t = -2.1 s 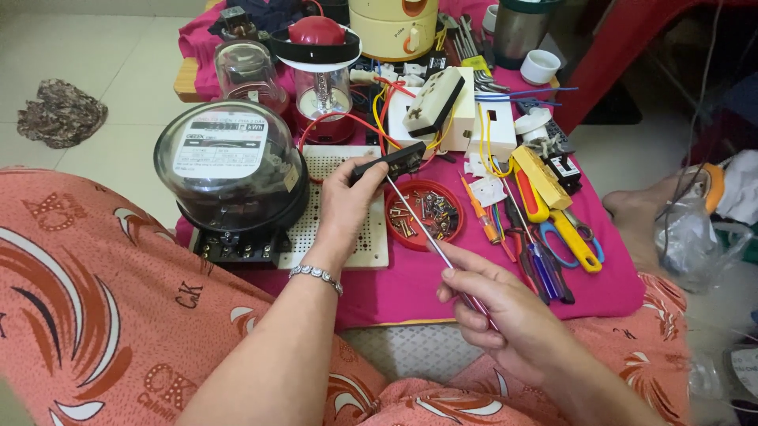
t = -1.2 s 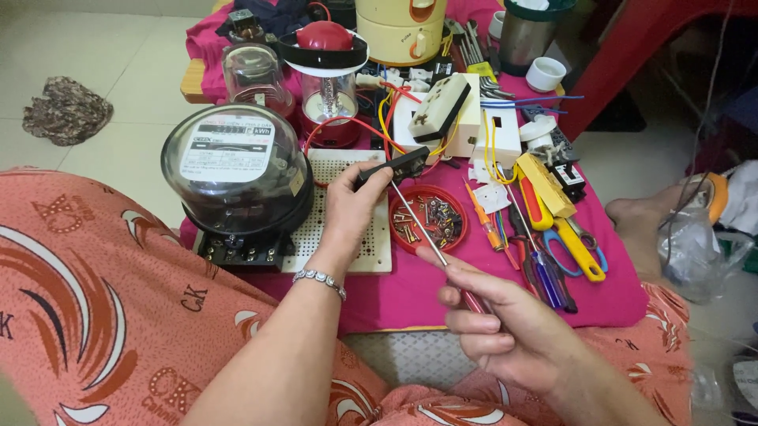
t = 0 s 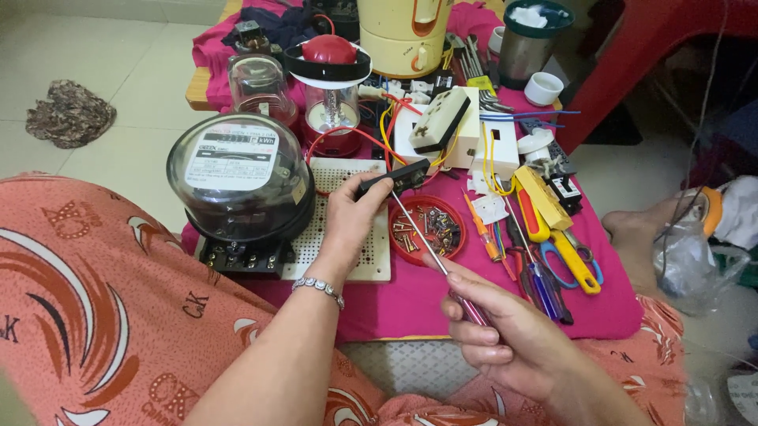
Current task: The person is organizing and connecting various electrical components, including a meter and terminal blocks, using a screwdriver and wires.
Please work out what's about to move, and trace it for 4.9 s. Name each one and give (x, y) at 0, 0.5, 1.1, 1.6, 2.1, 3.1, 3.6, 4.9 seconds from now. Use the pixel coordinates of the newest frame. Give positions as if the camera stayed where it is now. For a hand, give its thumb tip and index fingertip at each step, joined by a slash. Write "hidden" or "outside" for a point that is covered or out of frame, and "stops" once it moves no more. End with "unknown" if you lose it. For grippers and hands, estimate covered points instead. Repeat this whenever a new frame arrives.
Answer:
right hand: (458, 281)/(429, 258) (457, 290)/(432, 257) (452, 288)/(429, 266) (447, 293)/(421, 262) (455, 289)/(427, 257) (449, 292)/(420, 265) (455, 281)/(427, 252) (457, 277)/(444, 270)

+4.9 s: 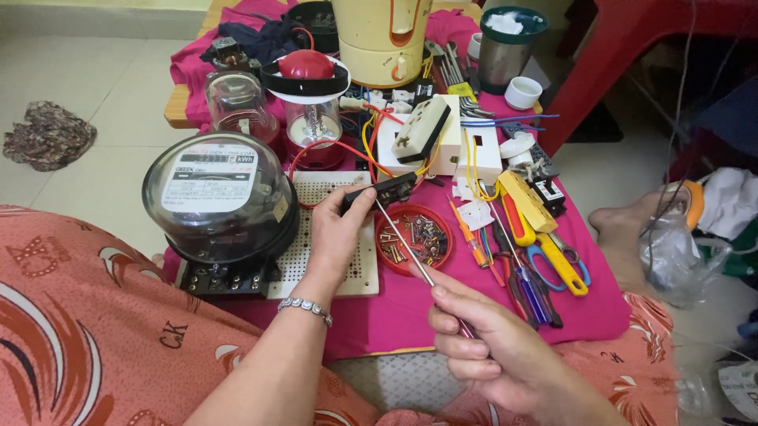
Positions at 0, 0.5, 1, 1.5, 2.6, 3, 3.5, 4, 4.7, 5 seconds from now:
long screwdriver with red handle: (430, 279) (435, 277) (429, 259) (439, 255) (438, 244) (444, 232) (441, 270) (437, 256) (444, 254) (444, 257)
left hand: (370, 195)/(373, 192) (375, 198)/(377, 199) (355, 186)/(364, 181) (348, 184)/(366, 187) (344, 181)/(365, 187) (338, 174)/(355, 178) (331, 178)/(358, 186) (342, 182)/(364, 186) (353, 186)/(366, 179) (355, 188)/(368, 180)
right hand: (443, 293)/(430, 286) (438, 304)/(425, 266) (448, 279)/(432, 257) (463, 275)/(447, 253) (456, 280)/(451, 239) (462, 276)/(455, 240) (462, 297)/(442, 266) (460, 284)/(444, 253) (469, 282)/(452, 257) (462, 280)/(455, 257)

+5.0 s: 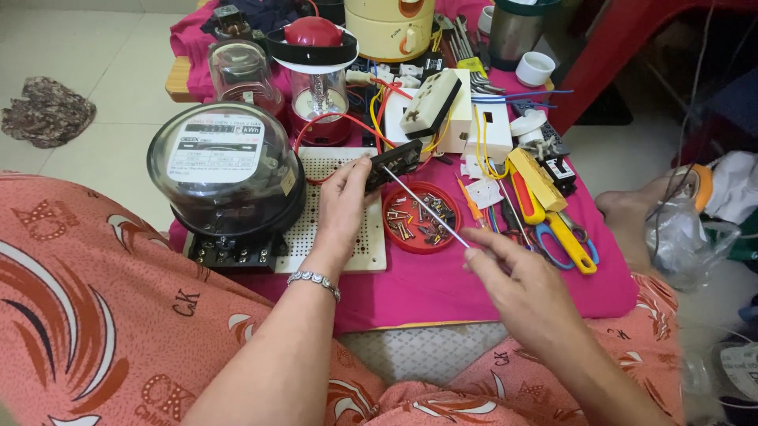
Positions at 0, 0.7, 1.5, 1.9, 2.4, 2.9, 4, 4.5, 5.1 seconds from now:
long screwdriver with red handle: (454, 233) (454, 230) (455, 236) (454, 240) (443, 255) (441, 259) (436, 258) (444, 250) (451, 242)
left hand: (363, 163)/(376, 157) (360, 163)/(376, 158) (343, 152)/(369, 159) (344, 151)/(369, 158) (345, 154)/(368, 160) (346, 154)/(369, 160) (353, 155)/(375, 169) (355, 158)/(376, 174) (354, 151)/(366, 154)
right hand: (472, 256)/(464, 234) (467, 264)/(464, 230) (474, 266)/(461, 237) (471, 267)/(457, 239) (456, 270)/(443, 253) (444, 280)/(436, 249) (439, 274)/(429, 245) (451, 279)/(440, 231) (457, 263)/(450, 246)

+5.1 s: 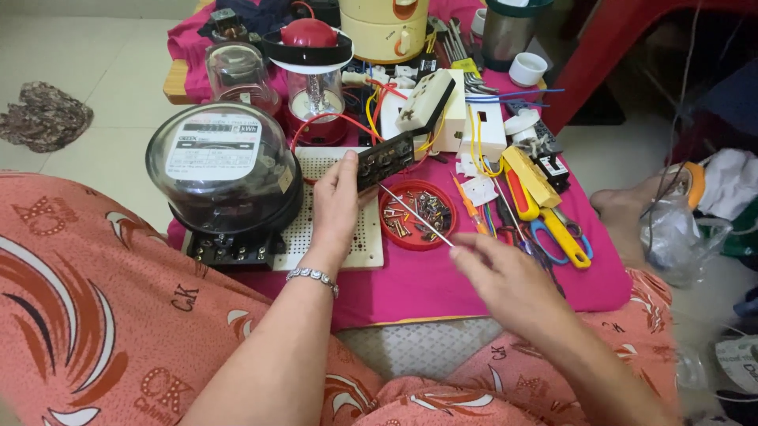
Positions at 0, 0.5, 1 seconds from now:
right hand: (454, 262)/(446, 246) (454, 264)/(437, 251) (454, 280)/(441, 253)

